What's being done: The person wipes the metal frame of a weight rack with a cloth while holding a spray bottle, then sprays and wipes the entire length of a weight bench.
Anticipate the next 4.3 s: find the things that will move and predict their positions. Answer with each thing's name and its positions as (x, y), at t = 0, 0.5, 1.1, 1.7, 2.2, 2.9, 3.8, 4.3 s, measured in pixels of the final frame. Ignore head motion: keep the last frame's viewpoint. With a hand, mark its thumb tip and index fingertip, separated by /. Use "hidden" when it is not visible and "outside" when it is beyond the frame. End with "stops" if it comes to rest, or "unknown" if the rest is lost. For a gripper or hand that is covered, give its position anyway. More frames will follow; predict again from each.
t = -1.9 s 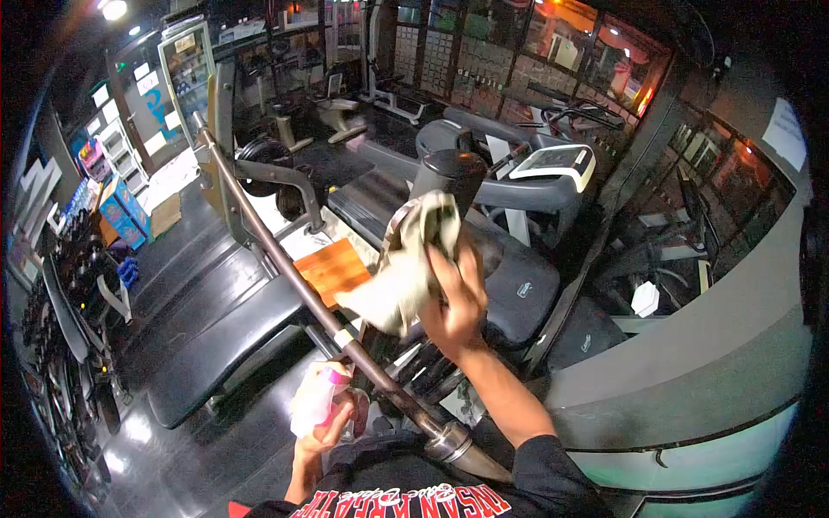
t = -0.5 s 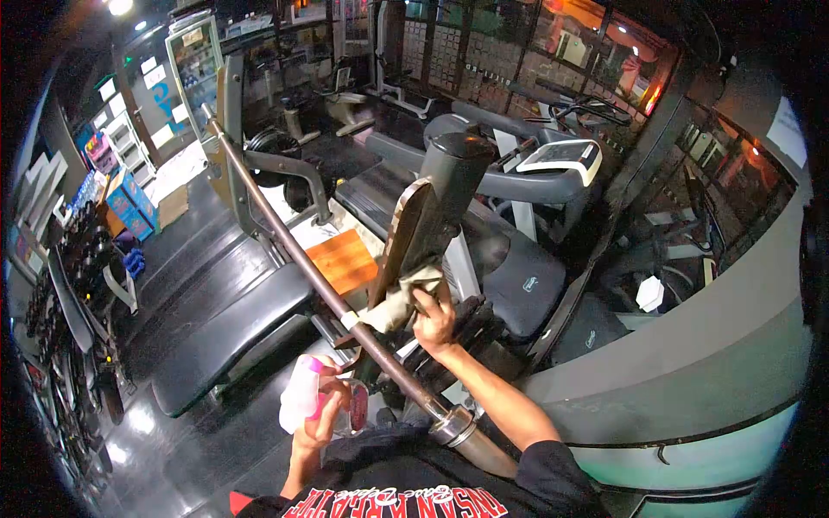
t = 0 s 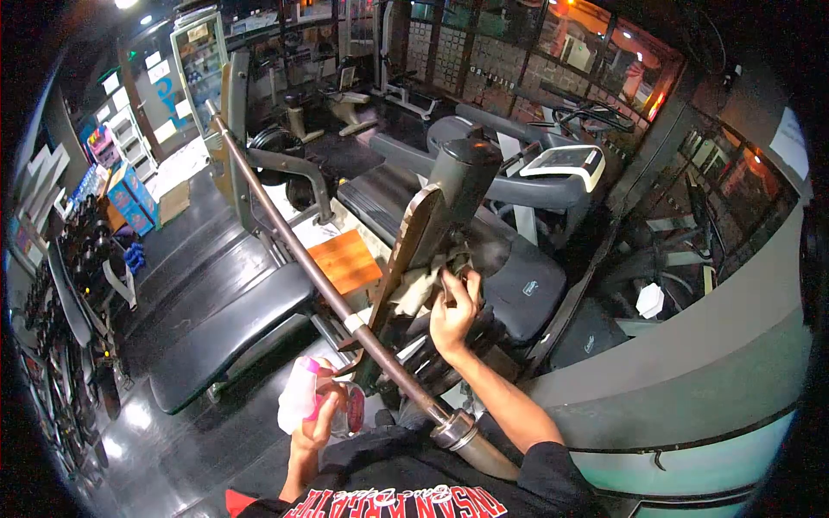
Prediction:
beige cleaning cloth: (429, 282) (398, 271) (404, 250) (386, 333) (416, 235) (434, 242) (447, 209) (435, 291)
clear spray bottle with pink nozzle: (317, 399) (326, 385) (330, 389) (334, 392) (337, 392) (342, 392) (327, 385) (327, 380)
left hand: (334, 392)/(329, 372) (345, 379)/(340, 359) unknown
right hand: (439, 291)/(443, 270) (416, 284)/(407, 270) (420, 272)/(411, 245) (414, 337)/(402, 320) (422, 263)/(415, 246) (448, 263)/(442, 240) (439, 232)/(447, 200) (448, 290)/(446, 275)

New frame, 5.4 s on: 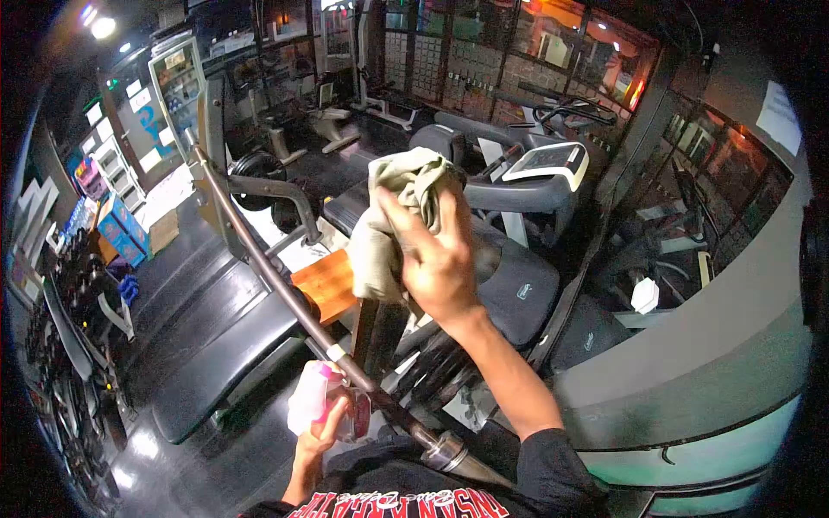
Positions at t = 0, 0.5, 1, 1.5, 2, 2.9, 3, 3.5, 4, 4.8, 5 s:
beige cleaning cloth: (399, 210) (447, 248) (424, 326) (419, 264) (385, 323) (414, 274) (418, 199) (402, 275) (429, 174) (456, 287) (412, 349)
clear spray bottle with pink nozzle: (325, 401) (316, 408) (326, 414) (328, 418) (330, 417) (321, 414) (321, 416) (319, 411) (311, 417) (296, 435) (299, 433)
left hand: (344, 398)/(336, 375) (335, 403)/(326, 381) (343, 409)/(340, 391) (348, 412)/(341, 391) (349, 412)/(338, 391) (342, 410)/(331, 387) (341, 412)/(331, 390) (340, 410)/(329, 386) (332, 415)/(322, 394) (312, 432)/(303, 410) (314, 429)/(307, 407)
right hand: (415, 240)/(400, 203) (438, 253)/(452, 224) (433, 308)/(442, 297) (418, 292)/(418, 259) (401, 332)/(386, 317) (406, 306)/(402, 278) (395, 243)/(387, 208) (436, 273)/(427, 254) (398, 184)/(395, 167) (455, 248)/(437, 242) (426, 313)/(411, 308)

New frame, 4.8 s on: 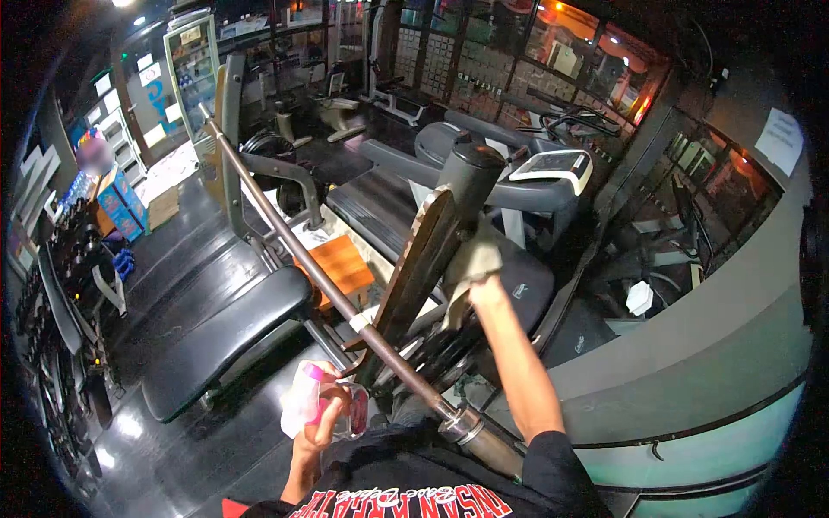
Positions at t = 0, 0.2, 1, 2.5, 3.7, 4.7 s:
beige cleaning cloth: (471, 269) (428, 326) (419, 323) (453, 314) (441, 321) (504, 188)
clear spray bottle with pink nozzle: (321, 401) (324, 400) (321, 390) (310, 406) (315, 404) (335, 388)
left hand: (339, 398)/(331, 375) (340, 396)/(334, 372) (339, 385)/(330, 364) (329, 402)/(324, 389) (325, 399)/(310, 374) (355, 385)/(353, 365)
right hand: (473, 233)/(456, 226) (444, 291)/(429, 286) (428, 330)/(417, 319) (471, 302)/(470, 287) (449, 297)/(446, 278) (497, 215)/(507, 198)

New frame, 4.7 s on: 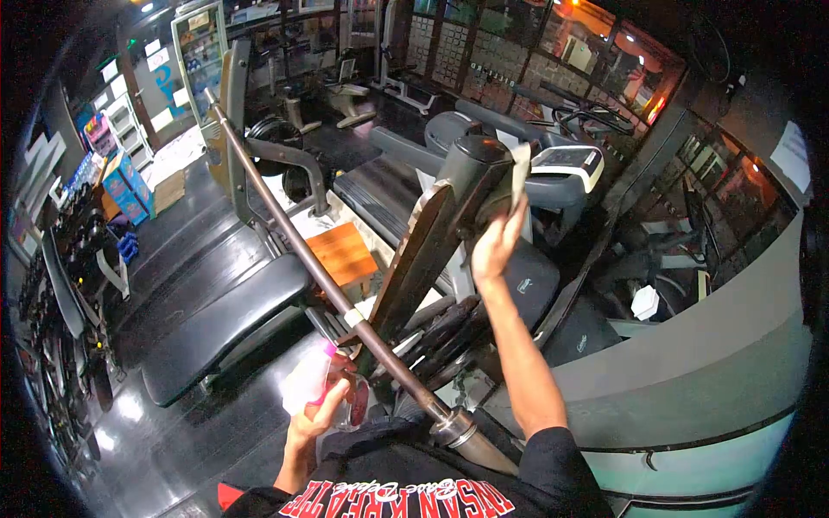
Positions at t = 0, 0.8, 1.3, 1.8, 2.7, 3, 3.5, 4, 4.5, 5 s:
beige cleaning cloth: (510, 184) (418, 307) (376, 285) (423, 391) (273, 315) (246, 322) (237, 308) (248, 287) (214, 308) (231, 309)
clear spray bottle with pink nozzle: (324, 386) (322, 383) (293, 391) (264, 396) (189, 354) (177, 343) (177, 312) (175, 288) (156, 295) (154, 293)
left hand: (344, 383)/(343, 363) (344, 377)/(341, 365) (313, 383)/(310, 366) (278, 388)/(273, 367) (205, 358)/(204, 346) (190, 349)/(187, 328) (188, 310)/(186, 294) (185, 287)/(186, 277) (164, 291)/(166, 289) (159, 291)/(163, 285)
right hand: (501, 212)/(513, 194) (401, 328)/(380, 323) (368, 329)/(342, 316) (432, 384)/(403, 379) (288, 293)/(278, 291) (261, 302)/(260, 300) (260, 289)/(254, 291) (256, 278)/(263, 276) (218, 305)/(230, 301) (233, 308)/(245, 305)

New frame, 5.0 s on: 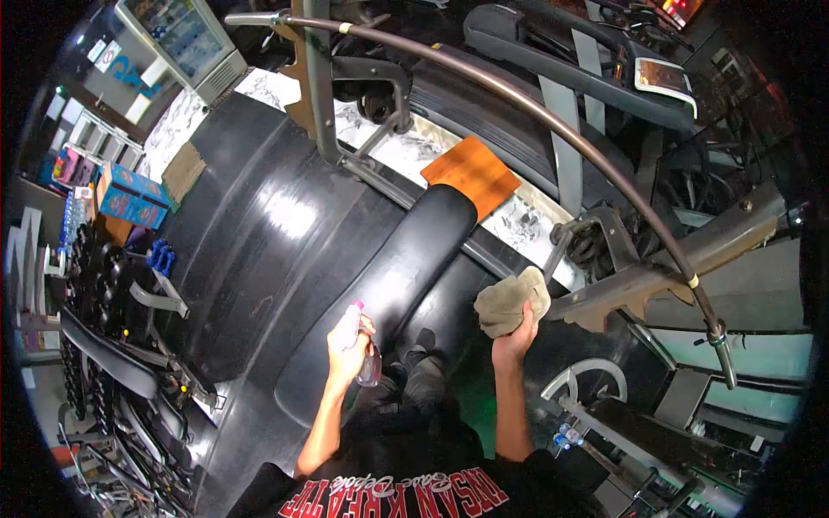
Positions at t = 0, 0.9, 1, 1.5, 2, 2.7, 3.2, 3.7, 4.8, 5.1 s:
beige cleaning cloth: (512, 303) (532, 315) (533, 314) (458, 317) (455, 282) (484, 280) (449, 195) (451, 197) (447, 209) (450, 216)
clear spray bottle with pink nozzle: (358, 339) (371, 322) (372, 308) (352, 240) (371, 240) (396, 232) (365, 238) (363, 240) (348, 261) (350, 266)
left hand: (364, 331)/(369, 318) (387, 305)/(385, 282) (387, 293)/(387, 279) (369, 232)/(371, 228) (386, 236)/(383, 235) (410, 231)/(407, 230) (375, 238)/(374, 239) (373, 241)/(372, 240) (360, 264)/(358, 263) (361, 269)/(359, 268)
right hand: (529, 303)/(528, 289) (556, 314)/(545, 298) (556, 318)/(546, 303) (482, 320)/(479, 312) (470, 286)/(471, 280) (503, 271)/(501, 270) (434, 196)/(434, 189) (435, 196)/(435, 190) (431, 208)/(435, 202) (441, 227)/(441, 219)

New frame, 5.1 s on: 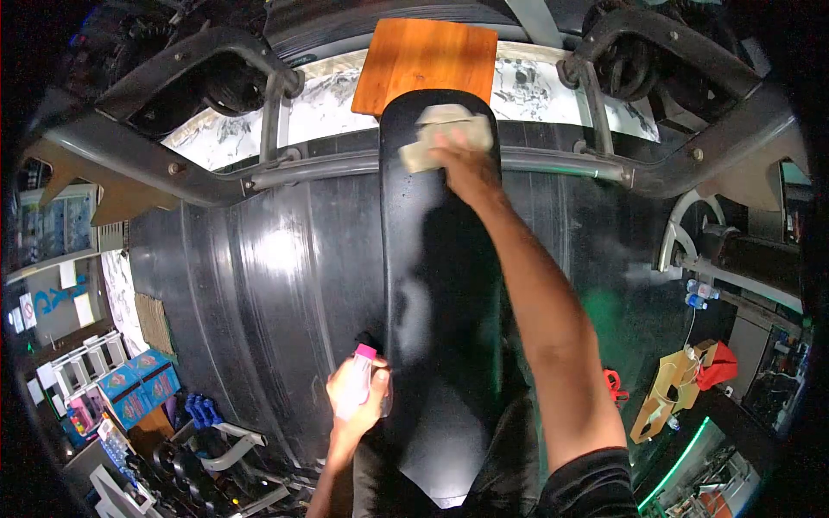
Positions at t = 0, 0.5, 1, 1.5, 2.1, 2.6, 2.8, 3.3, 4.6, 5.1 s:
beige cleaning cloth: (447, 137) (417, 161) (421, 183) (475, 173) (469, 200) (389, 229) (410, 224) (484, 246) (442, 260) (490, 268)
clear spray bottle with pink nozzle: (361, 379) (370, 390) (378, 393) (381, 403) (428, 419) (411, 429) (401, 427) (390, 434) (391, 437) (350, 431)
left hand: (384, 370)/(379, 366) (396, 380)/(391, 377) (402, 385)/(397, 382) (405, 395)/(400, 390) (449, 411)/(446, 406) (433, 421)/(427, 415) (424, 418)/(417, 412) (411, 426)/(407, 421) (412, 432)/(406, 425) (366, 422)/(364, 418)
right hand: (447, 164)/(437, 153) (403, 181)/(392, 171) (388, 202)/(384, 192) (471, 194)/(465, 179) (466, 227)/(459, 215) (369, 252)/(365, 248) (409, 254)/(403, 241) (469, 251)/(468, 231) (418, 263)/(414, 252) (488, 277)/(471, 267)

